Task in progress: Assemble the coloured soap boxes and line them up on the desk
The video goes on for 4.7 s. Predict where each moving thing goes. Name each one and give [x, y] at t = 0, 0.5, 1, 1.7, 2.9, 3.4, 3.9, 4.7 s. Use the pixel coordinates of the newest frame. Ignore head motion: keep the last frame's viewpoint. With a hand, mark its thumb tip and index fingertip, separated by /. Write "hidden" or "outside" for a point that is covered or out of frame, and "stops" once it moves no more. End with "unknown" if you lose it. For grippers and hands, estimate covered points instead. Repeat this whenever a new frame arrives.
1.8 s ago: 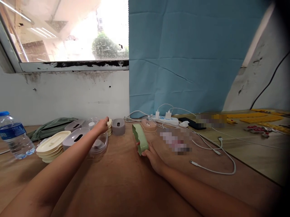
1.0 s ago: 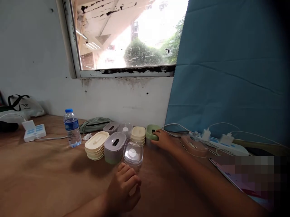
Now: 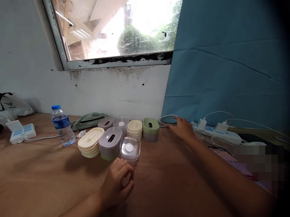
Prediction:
pink soap box shell: [187, 133] [185, 131] [177, 165] [166, 216] [166, 216] [166, 216] [166, 216] [160, 201]
clear lid with round sticker: [187, 131] [186, 129] [181, 161] [175, 166] [151, 165] [130, 148] [131, 149] [130, 151]
left hand: [129, 178]/[132, 180] [130, 177]/[133, 180] [146, 181]/[143, 172] [146, 189]/[148, 173] [140, 181]/[146, 177] [125, 157]/[128, 152] [125, 158]/[128, 153] outside/[149, 169]
right hand: [169, 124]/[174, 119] [181, 137]/[192, 127] [189, 188]/[185, 155] [190, 173]/[171, 160] [171, 159]/[164, 165] [171, 162]/[167, 166] [169, 167]/[166, 170] [187, 210]/[159, 178]

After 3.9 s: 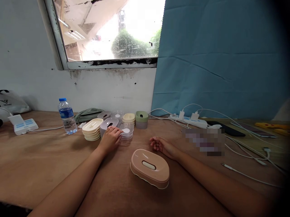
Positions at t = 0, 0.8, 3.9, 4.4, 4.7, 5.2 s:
pink soap box shell: [150, 167] [146, 158] hidden [151, 127] [147, 135] [141, 134]
cream soap box tray: [149, 182] [147, 170] hidden [129, 114] stops
left hand: [122, 135]/[124, 133] [141, 172]/[139, 139] unknown
right hand: [153, 138]/[151, 141] [159, 151]/[145, 142] [130, 109]/[127, 112] [154, 128]/[155, 127] [150, 131]/[150, 134] [146, 131]/[149, 135]

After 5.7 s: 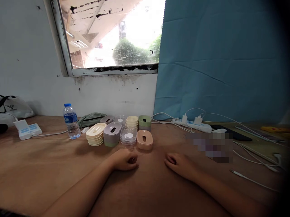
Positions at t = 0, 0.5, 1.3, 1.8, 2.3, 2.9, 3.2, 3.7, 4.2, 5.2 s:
pink soap box shell: [145, 139] [145, 139] [145, 139] [145, 139] [145, 139] [151, 140] [159, 163] [155, 167] [155, 166] [177, 147]
left hand: [137, 165]/[133, 165] [130, 156]/[127, 158] [126, 157]/[124, 159] [127, 157]/[125, 160] [129, 157]/[127, 159] [129, 156]/[127, 159] [129, 156]/[127, 159] [129, 157]/[126, 159] [132, 154]/[129, 157] [137, 119]/[135, 119]
right hand: [166, 159]/[175, 163] [175, 156]/[182, 161] [174, 156]/[182, 162] [172, 156]/[180, 162] [144, 150]/[146, 141] [155, 154]/[153, 146] [176, 183]/[165, 167] [171, 185]/[161, 170] [170, 185]/[160, 169] [182, 158]/[183, 152]

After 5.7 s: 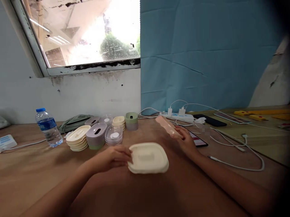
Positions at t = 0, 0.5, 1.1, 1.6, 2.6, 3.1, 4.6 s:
pink soap box shell: [168, 127] [141, 159] [137, 161] [137, 162] [136, 165] stops
clear lid with round sticker: [114, 134] [114, 134] [114, 134] [114, 134] [115, 134] [116, 133] [138, 155]
cream soap box tray: [148, 158] [137, 173] [139, 176] [138, 175] [136, 178] stops
left hand: [128, 164]/[135, 162] [117, 157]/[124, 158] [133, 176]/[130, 150] [132, 174]/[130, 151] [107, 141]/[112, 134] [111, 142]/[114, 139] [122, 151]/[122, 146]
right hand: [171, 134]/[172, 132] [156, 173]/[150, 159] [152, 176]/[145, 158] [152, 178]/[143, 156] [151, 183]/[140, 158] [150, 183]/[140, 157] [145, 170]/[142, 146]

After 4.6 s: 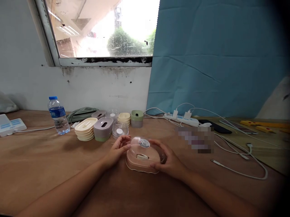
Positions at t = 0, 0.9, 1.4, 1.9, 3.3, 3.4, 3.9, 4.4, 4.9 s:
pink soap box shell: [143, 159] [141, 164] [141, 163] [159, 136] [165, 122] stops
clear lid with round sticker: [145, 150] [141, 158] [141, 159] [160, 132] [165, 119] stops
cream soap box tray: [124, 116] [124, 116] [124, 116] [124, 116] [124, 116] [122, 116] [124, 113] [147, 153] [146, 155]
left hand: [130, 144]/[130, 140] [128, 175]/[134, 146] [128, 176]/[134, 148] [127, 153]/[127, 146] [125, 152]/[123, 152] [125, 152]/[123, 152] [124, 152]/[124, 148] [124, 149]/[124, 143] [125, 152]/[127, 146]
right hand: [151, 164]/[150, 142] [152, 183]/[144, 154] [155, 182]/[144, 155] [160, 142]/[163, 131] [124, 120]/[124, 117] [124, 120]/[124, 116] [128, 122]/[127, 121] [166, 155]/[158, 156] [137, 121]/[138, 115]

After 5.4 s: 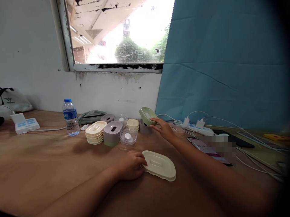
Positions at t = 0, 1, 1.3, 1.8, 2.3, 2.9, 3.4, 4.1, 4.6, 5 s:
green soap box shell: [148, 116] [160, 160] [159, 163] [159, 166] [158, 165] [161, 166] [161, 166] [159, 166] stops
clear lid with round sticker: [129, 136] [129, 136] [129, 136] [129, 136] [130, 136] [147, 126] [159, 137] [156, 160] stops
cream soap box tray: [158, 165] [159, 176] [158, 177] [158, 180] stops
left hand: [143, 169]/[149, 167] [151, 168]/[142, 144] [151, 172]/[144, 149] [142, 156]/[141, 145] [128, 139]/[130, 142] [132, 124]/[132, 121] [140, 136]/[140, 134] [149, 167]/[148, 151] stops
right hand: [151, 126]/[150, 120] [171, 177]/[165, 154] [170, 182]/[163, 156] [171, 185]/[160, 152] [171, 186]/[161, 153] [172, 168]/[169, 146] [172, 156]/[179, 124] [166, 178]/[159, 151] [168, 179]/[161, 153] [170, 179]/[161, 153]

